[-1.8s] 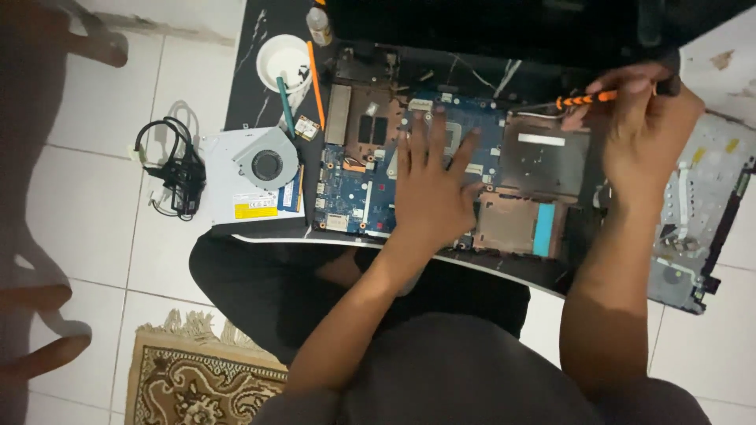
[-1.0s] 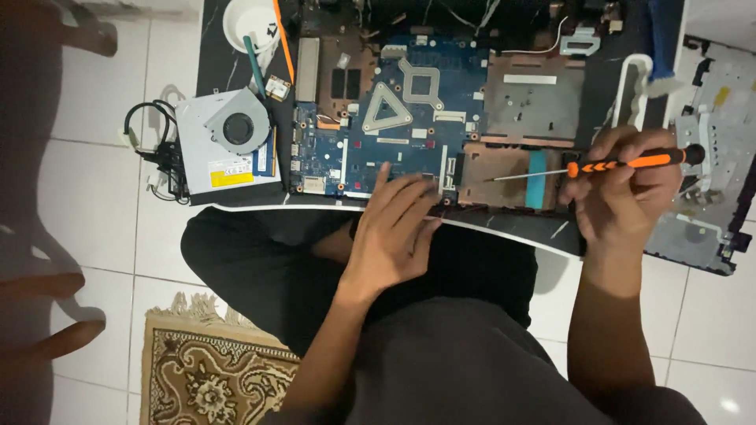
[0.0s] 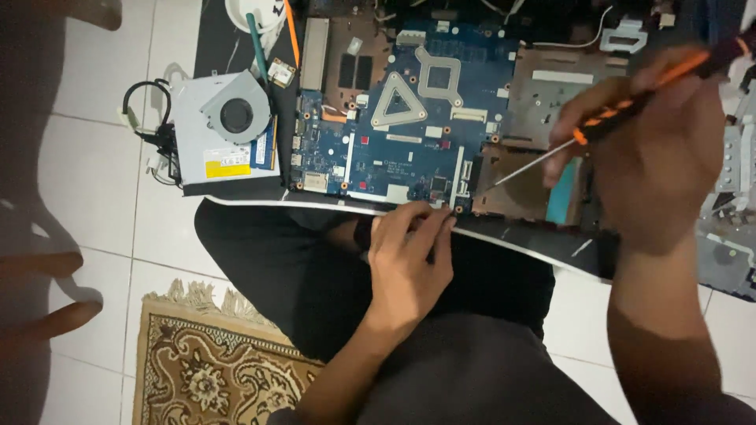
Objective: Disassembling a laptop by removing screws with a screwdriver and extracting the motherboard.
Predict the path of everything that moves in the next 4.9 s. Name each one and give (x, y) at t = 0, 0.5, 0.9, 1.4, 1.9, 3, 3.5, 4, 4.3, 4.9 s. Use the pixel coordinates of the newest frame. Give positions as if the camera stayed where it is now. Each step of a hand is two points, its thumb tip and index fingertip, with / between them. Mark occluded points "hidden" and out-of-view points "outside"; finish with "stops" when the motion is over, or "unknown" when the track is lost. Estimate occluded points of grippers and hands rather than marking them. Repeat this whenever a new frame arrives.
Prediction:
orange and black screwdriver: (626, 106) (543, 117) (539, 120) (489, 166) (471, 188) (456, 196) (498, 158) stops
left hand: (447, 221)/(448, 211) (436, 211)/(442, 198) (441, 208)/(444, 197) (437, 204)/(444, 204) (438, 205)/(446, 198) (439, 206)/(442, 194) (439, 205)/(447, 192) (433, 208)/(456, 192) (449, 205)/(459, 189) (441, 199)/(452, 186)
right hand: (676, 86)/(627, 94) (539, 127)/(522, 117) (517, 141)/(507, 137) (461, 180)/(485, 184) (463, 199)/(460, 189) (451, 212)/(469, 211) (477, 168)/(499, 187) (481, 166)/(506, 186) (483, 164)/(509, 179) (482, 160)/(514, 179)

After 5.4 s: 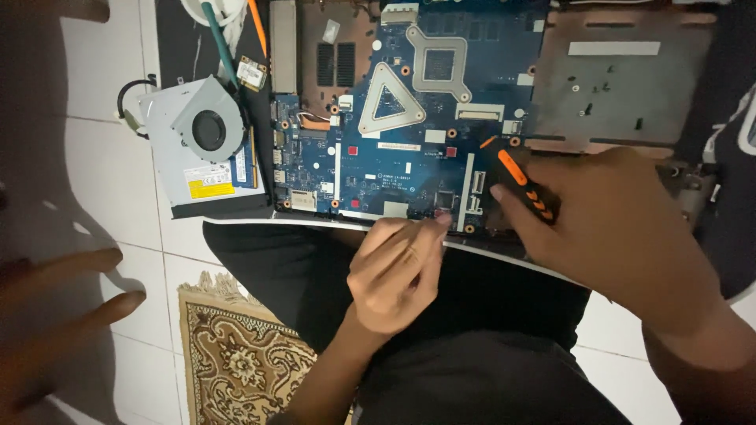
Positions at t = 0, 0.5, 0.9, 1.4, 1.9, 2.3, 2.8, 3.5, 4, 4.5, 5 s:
orange and black screwdriver: (520, 179) (519, 181) (519, 177) (522, 174) (522, 172) (524, 170) (525, 176) outside outside outside outside
left hand: (441, 230)/(447, 223) (434, 235)/(441, 228) (443, 233)/(441, 220) (445, 244)/(446, 223) (425, 236)/(442, 225) (423, 237)/(445, 224) (448, 252)/(447, 229) (440, 232)/(438, 221) (440, 236)/(448, 230) (498, 262)/(516, 248) (478, 256)/(490, 250)
right hand: (501, 192)/(538, 209) (505, 203)/(528, 208) (503, 201)/(539, 218) (509, 196)/(553, 218) (511, 196)/(550, 217) (510, 197)/(541, 209) (508, 200)/(538, 217) outside outside outside outside/(755, 182)

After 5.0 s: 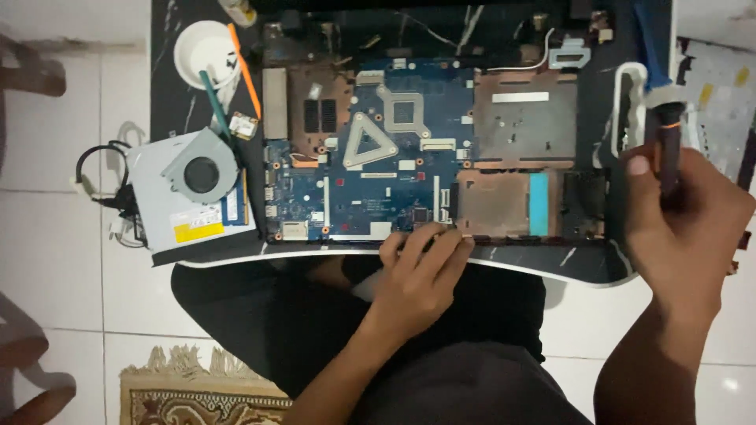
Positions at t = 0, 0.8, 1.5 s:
orange and black screwdriver: (670, 159) (496, 257) (547, 227)
left hand: (460, 249)/(468, 243) (443, 253)/(454, 248) (221, 206)/(159, 160)
right hand: (642, 158)/(630, 167) (491, 255)/(480, 240) (528, 231)/(528, 218)

